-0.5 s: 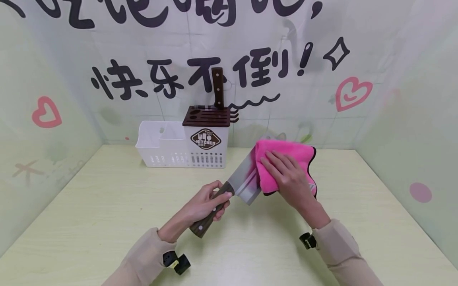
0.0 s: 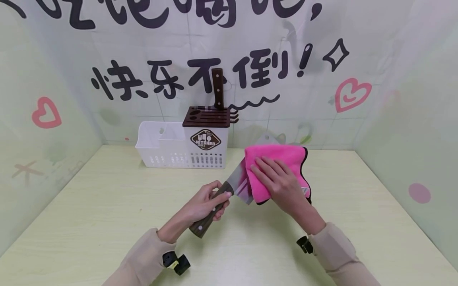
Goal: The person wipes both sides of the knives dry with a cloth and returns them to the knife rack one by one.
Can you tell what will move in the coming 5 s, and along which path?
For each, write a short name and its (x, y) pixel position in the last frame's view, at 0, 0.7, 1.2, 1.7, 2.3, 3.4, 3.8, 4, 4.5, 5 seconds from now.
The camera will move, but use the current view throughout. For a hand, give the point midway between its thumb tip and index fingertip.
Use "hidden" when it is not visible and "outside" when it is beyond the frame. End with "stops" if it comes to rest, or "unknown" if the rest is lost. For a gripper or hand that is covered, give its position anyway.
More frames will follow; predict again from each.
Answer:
pink cloth with black trim: (277, 172) (267, 179) (263, 182) (263, 182) (271, 176) (285, 165) (288, 163) (289, 162) (290, 161) (286, 165)
right hand: (249, 171) (239, 181) (234, 186) (235, 186) (244, 176) (259, 164) (262, 161) (263, 160) (264, 160) (259, 163)

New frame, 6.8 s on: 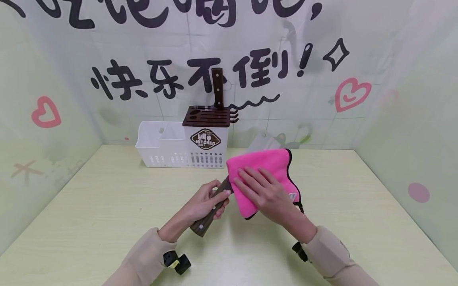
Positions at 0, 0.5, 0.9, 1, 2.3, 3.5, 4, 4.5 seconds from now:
pink cloth with black trim: (264, 181) (263, 183) (263, 183) (263, 183) (274, 177) (289, 166) (292, 164) (294, 163)
right hand: (234, 183) (234, 185) (235, 187) (235, 188) (248, 181) (264, 164) (268, 162) (271, 162)

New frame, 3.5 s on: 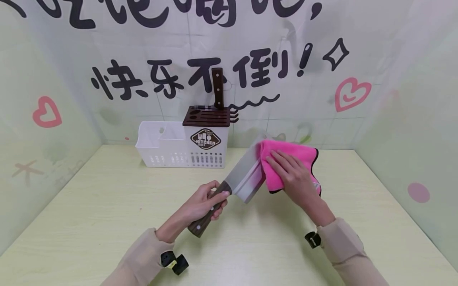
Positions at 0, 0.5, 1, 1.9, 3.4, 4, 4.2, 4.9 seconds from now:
pink cloth with black trim: (289, 166) (293, 163) (294, 162) (291, 165) (268, 181) (264, 185) (264, 186) (268, 181)
right hand: (264, 164) (268, 162) (271, 161) (266, 163) (239, 183) (235, 188) (235, 189) (240, 184)

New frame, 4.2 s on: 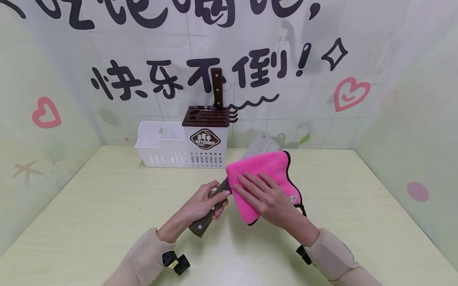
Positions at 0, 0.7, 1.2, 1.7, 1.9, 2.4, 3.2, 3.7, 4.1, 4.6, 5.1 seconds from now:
cleaver with dark wooden handle: (226, 185) (231, 182) (234, 181) (234, 181) (234, 181) (234, 182) (234, 183) (235, 183) (235, 182) (232, 183) (227, 187)
pink cloth with black trim: (263, 185) (267, 180) (274, 173) (281, 168) (284, 166) (288, 163) (286, 165) (280, 169) (274, 173) (267, 176) (260, 179)
right hand: (235, 189) (239, 183) (247, 173) (255, 166) (257, 166) (263, 163) (260, 164) (253, 167) (246, 173) (238, 176) (232, 180)

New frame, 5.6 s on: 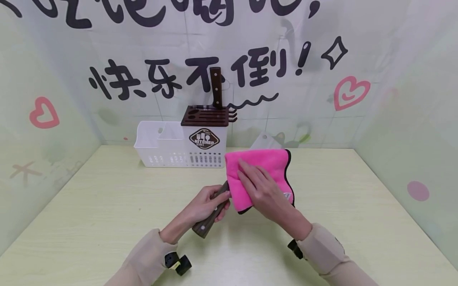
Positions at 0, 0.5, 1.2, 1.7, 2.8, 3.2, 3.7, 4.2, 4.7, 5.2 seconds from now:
cleaver with dark wooden handle: (226, 187) (225, 188) (225, 189) (225, 191) (225, 193) (224, 193) (222, 194) (219, 194) (246, 149) (241, 152)
pink cloth with black trim: (259, 179) (258, 180) (257, 181) (258, 183) (259, 186) (258, 187) (257, 188) (256, 190) (252, 195) (249, 202)
left hand: (225, 198) (226, 197) (225, 193) (225, 190) (224, 185) (224, 184) (224, 182) (222, 181) (220, 179) (221, 173)
right hand: (233, 177) (231, 179) (229, 182) (231, 184) (230, 186) (229, 187) (227, 189) (227, 193) (224, 200) (221, 208)

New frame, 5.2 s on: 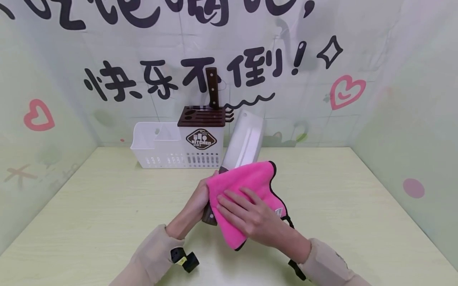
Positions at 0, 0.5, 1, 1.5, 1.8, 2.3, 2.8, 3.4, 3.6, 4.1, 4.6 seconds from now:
cleaver with dark wooden handle: (238, 153) (233, 158) (233, 158) (234, 156) (235, 153) (239, 147) (220, 191) (225, 180) (225, 177) (224, 176) (221, 177)
pink cloth with black trim: (246, 202) (243, 210) (241, 211) (243, 205) (247, 197) (250, 189) (254, 181) (259, 175) (260, 175) (260, 178) (257, 184)
right hand: (218, 209) (214, 221) (213, 223) (215, 215) (219, 205) (221, 195) (225, 184) (231, 177) (234, 174) (232, 177) (228, 183)

